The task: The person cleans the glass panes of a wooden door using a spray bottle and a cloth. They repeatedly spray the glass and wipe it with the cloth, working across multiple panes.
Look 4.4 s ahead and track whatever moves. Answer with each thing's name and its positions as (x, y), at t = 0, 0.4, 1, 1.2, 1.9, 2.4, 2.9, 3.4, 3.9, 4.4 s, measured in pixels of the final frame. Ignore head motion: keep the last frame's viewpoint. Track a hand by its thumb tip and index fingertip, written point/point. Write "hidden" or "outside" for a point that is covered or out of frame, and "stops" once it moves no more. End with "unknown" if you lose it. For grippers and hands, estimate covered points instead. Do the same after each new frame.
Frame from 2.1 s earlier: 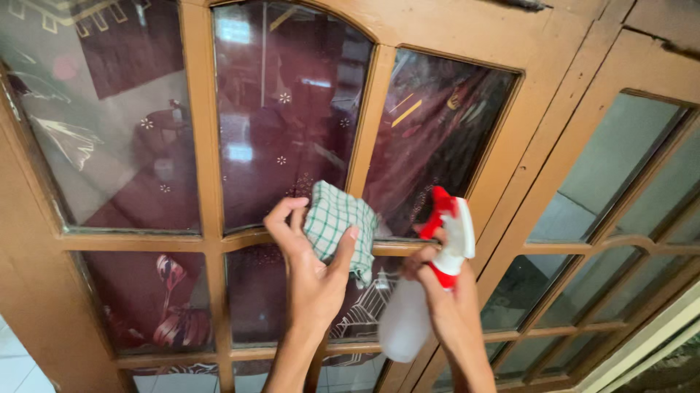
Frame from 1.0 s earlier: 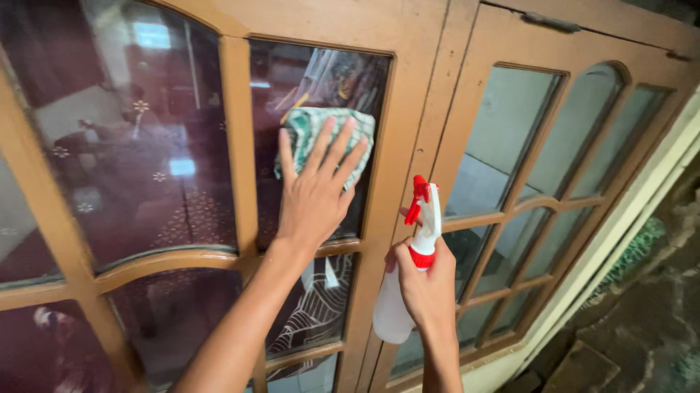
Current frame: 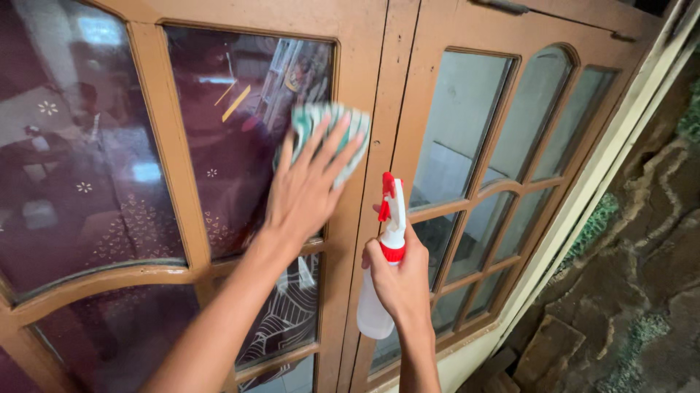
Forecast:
green and white checked cloth: (326, 142) (315, 108) (306, 75) (265, 104) (238, 103) (239, 97) (295, 134) (300, 100) (292, 204) (292, 81)
white spray bottle with red trigger: (386, 260) (371, 260) (353, 262) (351, 264) (345, 268) (352, 263) (356, 263) (352, 261) (372, 258) (363, 261)
left hand: (342, 181)/(359, 134) (342, 152)/(354, 99) (320, 120)/(340, 64) (294, 153)/(303, 93) (277, 154)/(276, 86) (279, 142)/(273, 75) (318, 182)/(324, 121) (314, 149)/(333, 89) (302, 241)/(319, 192) (327, 128)/(333, 62)
right hand: (373, 242)/(375, 205) (356, 245)/(359, 207) (336, 246)/(338, 229) (333, 246)/(337, 248) (328, 257)/(326, 224) (336, 248)/(341, 210) (340, 244)/(339, 209) (335, 243)/(342, 210) (360, 236)/(364, 207) (347, 241)/(349, 212)

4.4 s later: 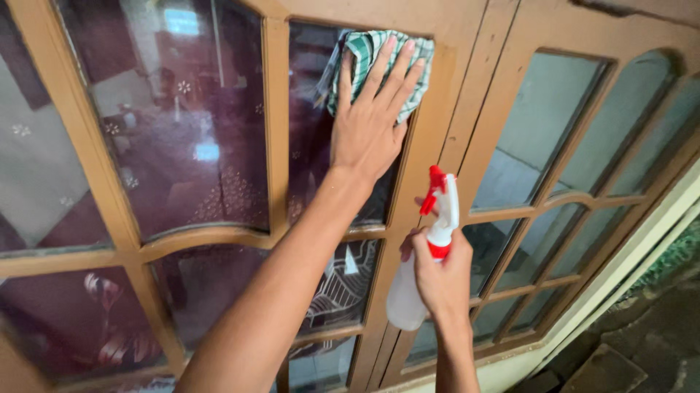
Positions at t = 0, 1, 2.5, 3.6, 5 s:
green and white checked cloth: (380, 74) (408, 105) (268, 151) (265, 132) (274, 253)
white spray bottle with red trigger: (429, 253) (460, 256) (378, 269) (369, 266) (372, 265)
left hand: (405, 121)/(424, 57) (432, 148)/(453, 95) (290, 199)/(303, 145) (301, 176)/(303, 119) (302, 275)/(300, 238)
right hand: (415, 232)/(418, 204) (449, 233)/(450, 207) (361, 253)/(362, 253) (347, 241)/(353, 223) (356, 245)/(353, 228)

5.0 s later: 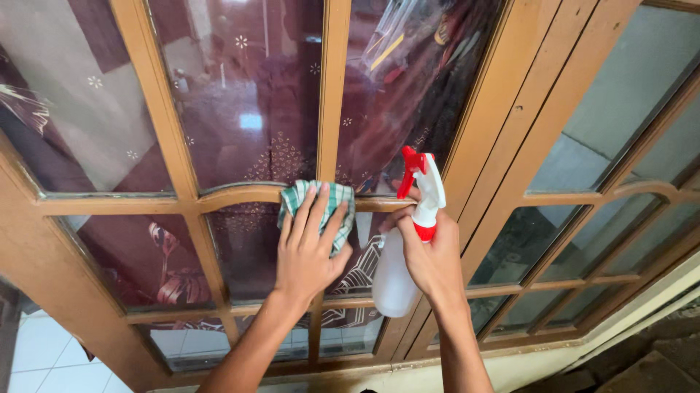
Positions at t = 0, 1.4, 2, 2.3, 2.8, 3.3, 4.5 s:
green and white checked cloth: (317, 215) (360, 205) (469, 176) (436, 111) (422, 108) (383, 36) (471, 41)
white spray bottle with red trigger: (416, 236) (341, 247) (323, 239) (317, 240) (292, 242) (289, 247) (323, 247)
left hand: (343, 239)/(344, 202) (358, 214)/(336, 181) (312, 190)/(328, 164) (312, 194)/(328, 173) (284, 197)/(294, 172) (284, 197)/(293, 172) (320, 195)/(332, 184)
right hand: (402, 213)/(399, 196) (337, 255)/(341, 210) (489, 209)/(515, 161) (408, 151)/(478, 90) (388, 146)/(404, 97) (365, 90)/(372, 18) (409, 65)/(469, 0)

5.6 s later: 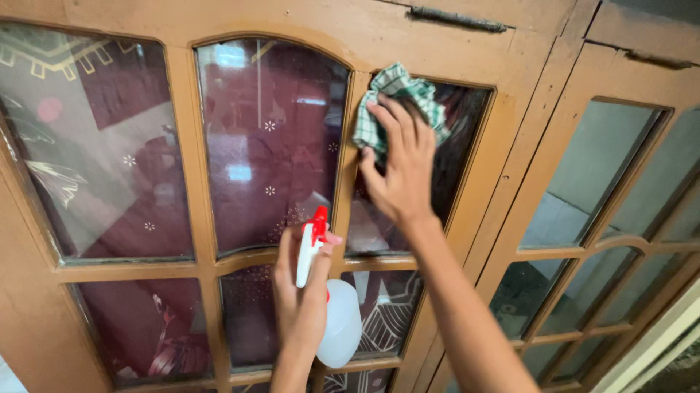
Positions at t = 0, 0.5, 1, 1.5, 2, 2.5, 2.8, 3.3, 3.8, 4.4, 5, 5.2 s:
green and white checked cloth: (400, 111) (469, 112) (399, 103) (395, 102) (390, 154) (447, 151) (435, 188) (421, 113) (383, 162) (351, 160) (355, 100) (351, 143)
white spray bottle with red trigger: (328, 293) (334, 286) (308, 284) (307, 286) (319, 285) (325, 286) (328, 287) (325, 286) (321, 287) (297, 288) (301, 293) (295, 291)
left hand: (326, 245)/(330, 238) (338, 241)/(340, 232) (304, 238)/(307, 230) (302, 241)/(304, 229) (318, 241)/(319, 228) (326, 242)/(327, 227) (330, 242)/(331, 229) (327, 244)/(327, 230) (321, 242)/(322, 229) (290, 242)/(292, 232) (299, 246)/(300, 231) (294, 247)/(294, 230)
right hand: (366, 152)/(375, 105) (431, 145)/(452, 97) (381, 128)/(387, 99) (387, 121)/(390, 82) (366, 196)/(365, 149) (416, 186)/(429, 141) (407, 221)/(418, 177) (387, 152)/(401, 98) (365, 207)/(360, 154) (330, 196)/(320, 159) (330, 149)/(320, 104) (324, 185)/(322, 146)

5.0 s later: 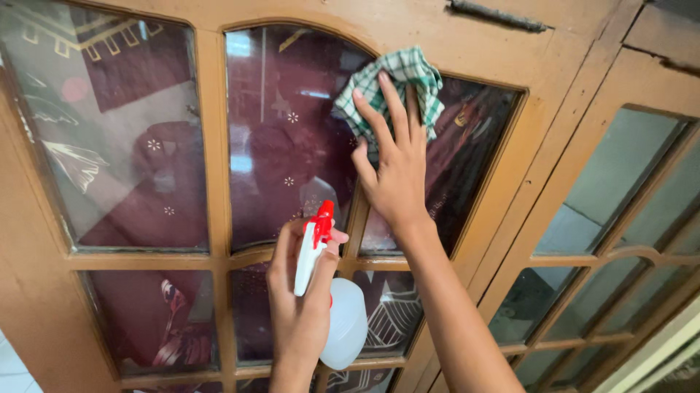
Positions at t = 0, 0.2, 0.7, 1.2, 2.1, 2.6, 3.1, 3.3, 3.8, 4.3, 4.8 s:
green and white checked cloth: (392, 96) (383, 140) (390, 125) (374, 72) (259, 190) (296, 84) (316, 240) (360, 272) (395, 295) (385, 300) (347, 228)
white spray bottle with red trigger: (330, 293) (324, 290) (327, 290) (309, 291) (198, 276) (213, 308) (247, 304) (284, 304) (345, 323) (336, 336) (350, 279)
left hand: (330, 245)/(330, 229) (324, 245)/(324, 227) (328, 244)/(328, 227) (304, 241)/(303, 229) (212, 254)/(188, 237) (220, 251)/(210, 242) (254, 250)/(249, 241) (302, 257)/(290, 242) (383, 301)/(377, 281) (384, 308)/(376, 290) (357, 247)/(345, 236)
right hand: (361, 146)/(356, 99) (353, 182)/(354, 143) (357, 169)/(362, 121) (327, 121)/(339, 48) (235, 234)/(226, 182) (254, 131)/(259, 64) (319, 272)/(295, 251) (373, 270)/(363, 244) (410, 276)/(397, 265) (401, 279)/(397, 264) (337, 336)/(356, 259)

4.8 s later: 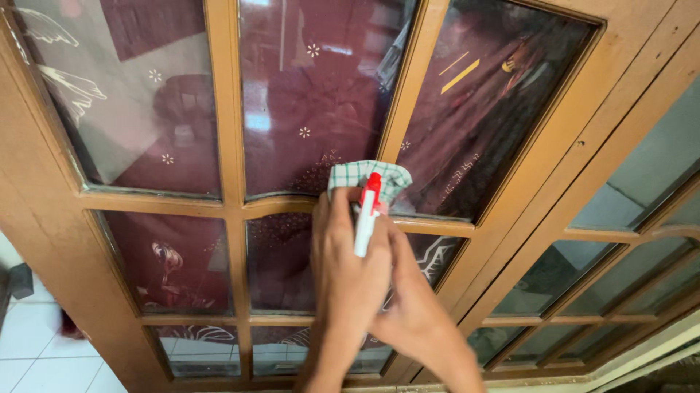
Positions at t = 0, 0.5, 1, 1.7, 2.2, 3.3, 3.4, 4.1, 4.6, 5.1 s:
green and white checked cloth: (366, 183) (384, 192) (387, 174) (447, 158) (510, 59) (486, 165) (466, 196) (501, 160) (529, 110) (481, 48)
white spray bottle with red trigger: (366, 240) (392, 258) (481, 263) (551, 256) (553, 252) (551, 258) (551, 257) (546, 258) (529, 259) (523, 259)
left hand: (378, 205)/(364, 192) (435, 244)/(395, 192) (415, 204)/(384, 156) (452, 209)/(496, 178) (500, 117)/(549, 59) (482, 213)/(513, 171) (461, 236)/(488, 202) (479, 206)/(538, 163) (496, 156)/(549, 121) (464, 115)/(521, 47)
right hand: (348, 299)/(374, 219) (370, 272)/(381, 253) (462, 251)/(474, 204) (539, 232)/(554, 196) (541, 235)/(553, 192) (534, 233)/(551, 195) (534, 234)/(552, 196) (532, 233)/(550, 200) (515, 235)/(530, 203) (507, 238)/(524, 205)

